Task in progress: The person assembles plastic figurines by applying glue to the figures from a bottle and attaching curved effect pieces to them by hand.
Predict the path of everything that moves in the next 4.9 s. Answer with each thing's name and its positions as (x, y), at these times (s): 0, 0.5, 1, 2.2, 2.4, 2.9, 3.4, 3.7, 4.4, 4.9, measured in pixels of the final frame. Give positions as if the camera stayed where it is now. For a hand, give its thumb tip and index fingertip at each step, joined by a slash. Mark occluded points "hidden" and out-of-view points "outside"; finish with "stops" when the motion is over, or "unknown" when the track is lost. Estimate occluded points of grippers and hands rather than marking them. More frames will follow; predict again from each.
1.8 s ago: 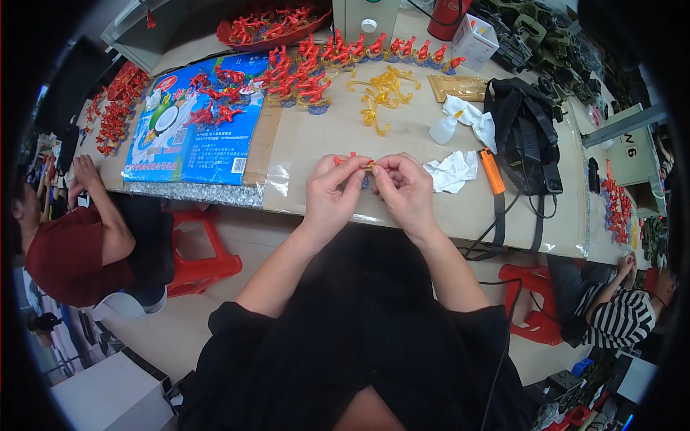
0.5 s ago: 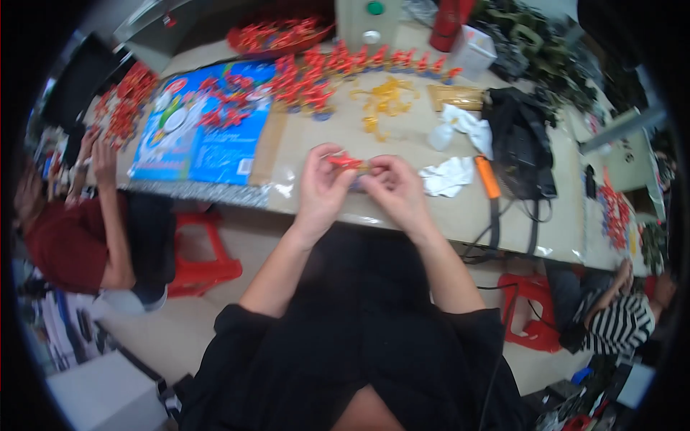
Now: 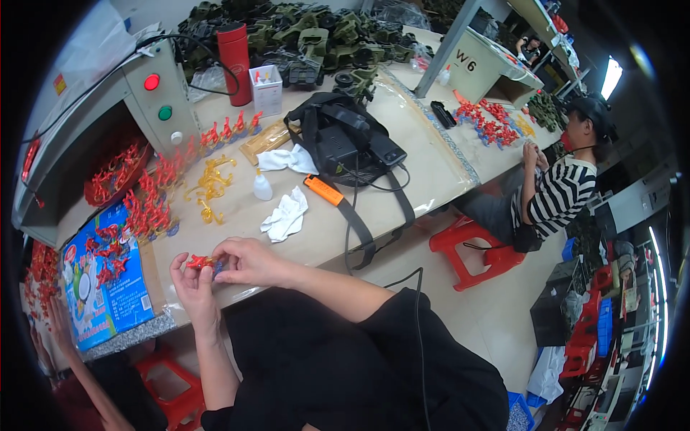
red figurine with yellow swirl on blue base: (203, 264) (212, 257) (197, 260) (204, 258) (203, 257) (201, 262) (210, 269) (212, 272) stops
left hand: (209, 268)/(188, 254) (211, 262)/(209, 257) (212, 271)/(206, 263) (222, 270)/(212, 264) (222, 271)/(213, 264) (221, 273)/(209, 261) (224, 277)/(215, 256) (227, 282)/(219, 261) (229, 287)/(222, 270) (230, 281)/(224, 267)
right hand: (223, 282)/(218, 260) (224, 271)/(224, 249) (233, 254)/(230, 251) (228, 259)/(232, 260) (228, 259)/(232, 260) (229, 267)/(229, 258) (235, 272)/(225, 258) (237, 275)/(225, 262) (237, 282)/(227, 270) (237, 277)/(228, 264)

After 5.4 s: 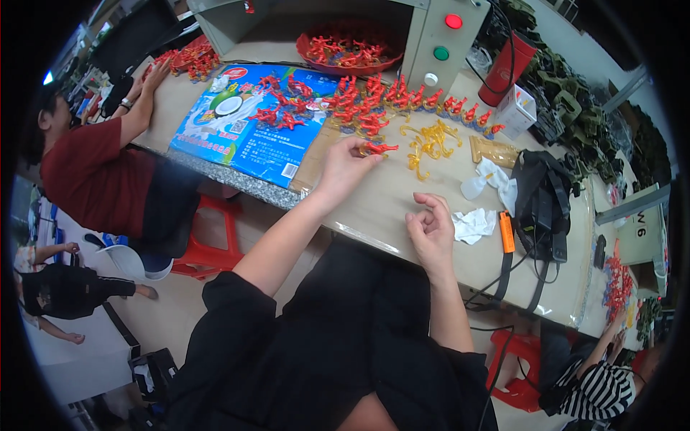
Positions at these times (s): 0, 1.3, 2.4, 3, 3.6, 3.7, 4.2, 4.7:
red figurine with yellow swirl on blue base: (374, 150) (388, 133) stops
red figurine on blue base: (267, 116) (270, 118) (410, 194) (409, 199) stops
white glue bottle with yellow nozzle: (473, 186) (473, 186) (479, 188) (473, 209) (458, 220) (458, 223) (454, 227) (454, 228)
left hand: (383, 162)/(374, 149) (283, 124)/(273, 121) (416, 217)/(413, 182) (417, 220)/(412, 186) stops
right hand: (411, 219)/(418, 200) (417, 220)/(415, 208) (475, 191)/(491, 185) (472, 214)/(479, 203) (460, 221)/(464, 213) (459, 223)/(463, 216) (450, 231)/(457, 224) (449, 231)/(459, 222)

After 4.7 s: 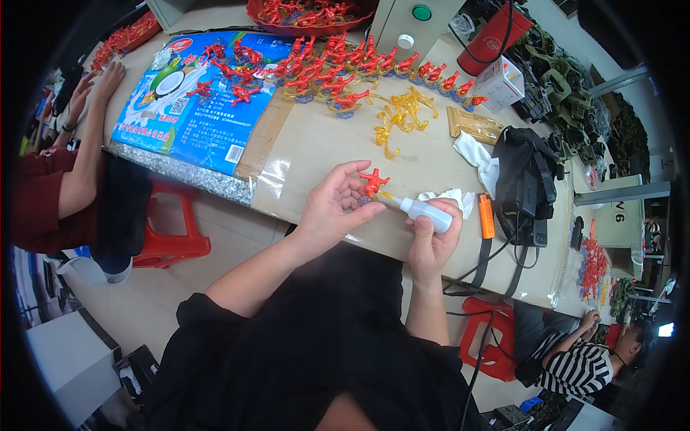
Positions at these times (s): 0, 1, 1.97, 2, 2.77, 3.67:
white glue bottle with yellow nozzle: (427, 214) (449, 207) (438, 214) (437, 214) (434, 216) hidden
right hand: (422, 217)/(432, 206) (464, 213)/(455, 201) (450, 215)/(443, 204) (450, 215)/(443, 204) (443, 213)/(437, 206) unknown

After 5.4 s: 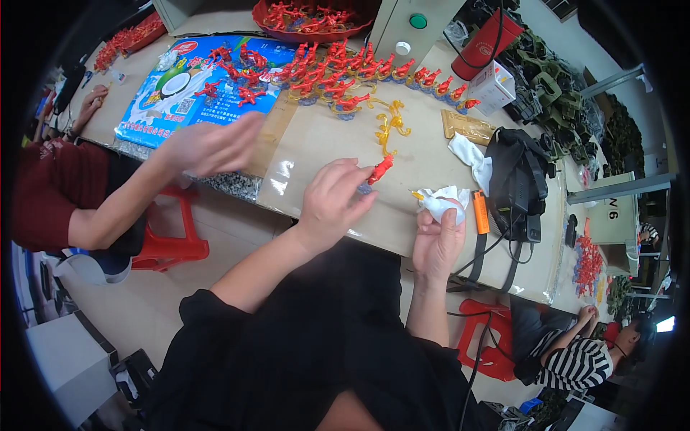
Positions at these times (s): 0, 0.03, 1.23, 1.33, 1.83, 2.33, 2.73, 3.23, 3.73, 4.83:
red figurine on blue base: (376, 173) (379, 171) (377, 172) (378, 172) (377, 172) (377, 170) (315, 140) (313, 146) (316, 151) (324, 150)
white glue bottle with yellow nozzle: (443, 208) (444, 209) (424, 217) (423, 218) (420, 216) (438, 216) (448, 165) stops
curved translucent yellow effect piece: hidden hidden (363, 142) (363, 142) (363, 142) (363, 142) (363, 142) (363, 142) (363, 142) (399, 178)
left hand: (369, 193)/(369, 171) (367, 191)/(369, 170) (362, 200)/(379, 175) (362, 200)/(380, 175) (363, 197)/(379, 176) (361, 194)/(377, 174) (329, 165)/(327, 135) (318, 170)/(311, 132) (321, 173)/(313, 131) (331, 175)/(323, 135)
right hand: (458, 210)/(447, 197) (458, 210)/(447, 198) (408, 215)/(431, 210) (406, 215)/(430, 209) (403, 213)/(427, 207) (420, 212)/(440, 207) (445, 168)/(461, 157) (435, 167)/(445, 161) (383, 140)/(383, 133) (406, 184)/(400, 176)

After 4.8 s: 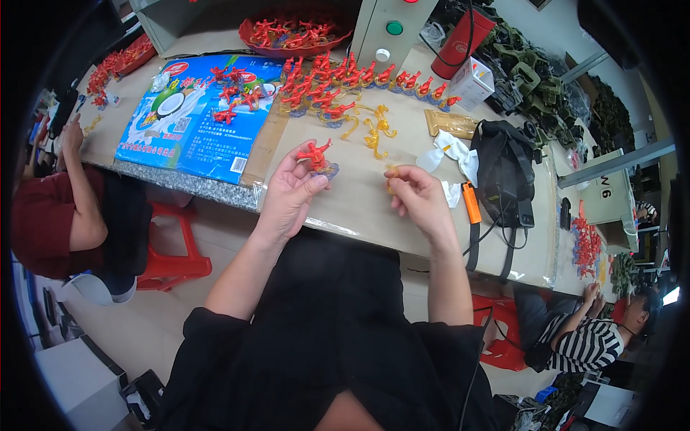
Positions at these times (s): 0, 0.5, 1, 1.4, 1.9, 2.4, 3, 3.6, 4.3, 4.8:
red figurine on blue base: (318, 158) (319, 160) (344, 164) (359, 172) (360, 175) (363, 176) (366, 177) (361, 178) stops
curved translucent yellow effect piece: (390, 179) (376, 188) (403, 167) (382, 167) (378, 173) (367, 184) (360, 180) (358, 183) (353, 183) (349, 184)
left hand: (326, 180)/(315, 144) (326, 181)/(316, 145) (344, 184)/(339, 151) (357, 189)/(356, 165) (358, 196)/(358, 173) (359, 197)/(359, 174) (362, 196)/(366, 177) (359, 198)/(361, 177) (355, 195)/(359, 178) (351, 195)/(357, 182)
right hand: (397, 184)/(391, 177) (406, 188)/(401, 177) (398, 186)/(397, 183) (389, 185)/(388, 176) (385, 191)/(384, 182) (381, 192)/(378, 185) (377, 191)/(375, 187) (374, 193)/(372, 192) unknown

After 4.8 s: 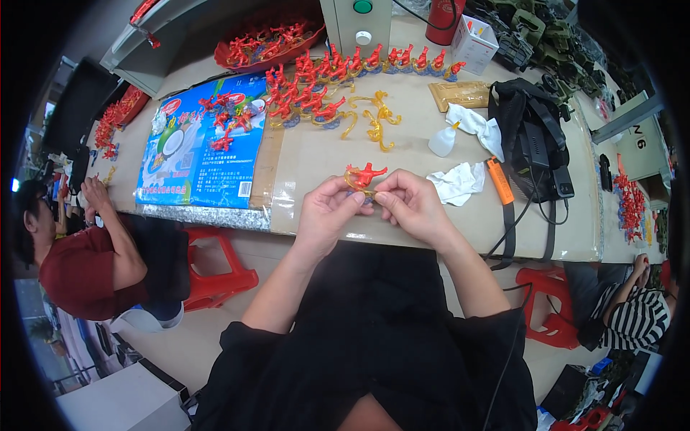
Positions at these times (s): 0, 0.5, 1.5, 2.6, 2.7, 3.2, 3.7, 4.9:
red figurine on blue base: (364, 179) (365, 181) (365, 184) (356, 179) (356, 179) (366, 174) (362, 190) (342, 189)
curved translucent yellow effect piece: (357, 185) (356, 186) (353, 188) (351, 186) (351, 187) (363, 184) (366, 198) (357, 190)
left hand: (361, 197)/(366, 181) (362, 198)/(367, 184) (363, 199)/(366, 185) (356, 194)/(352, 177) (356, 194)/(351, 176) (364, 197)/(359, 172) (352, 200)/(351, 189) (358, 203)/(341, 167)
right hand: (378, 197)/(380, 196) (377, 198)/(379, 197) (375, 199)/(377, 200) (372, 201)/(364, 192) (372, 200)/(361, 193) (371, 204)/(370, 185) (360, 215)/(364, 188) (369, 201)/(368, 190)

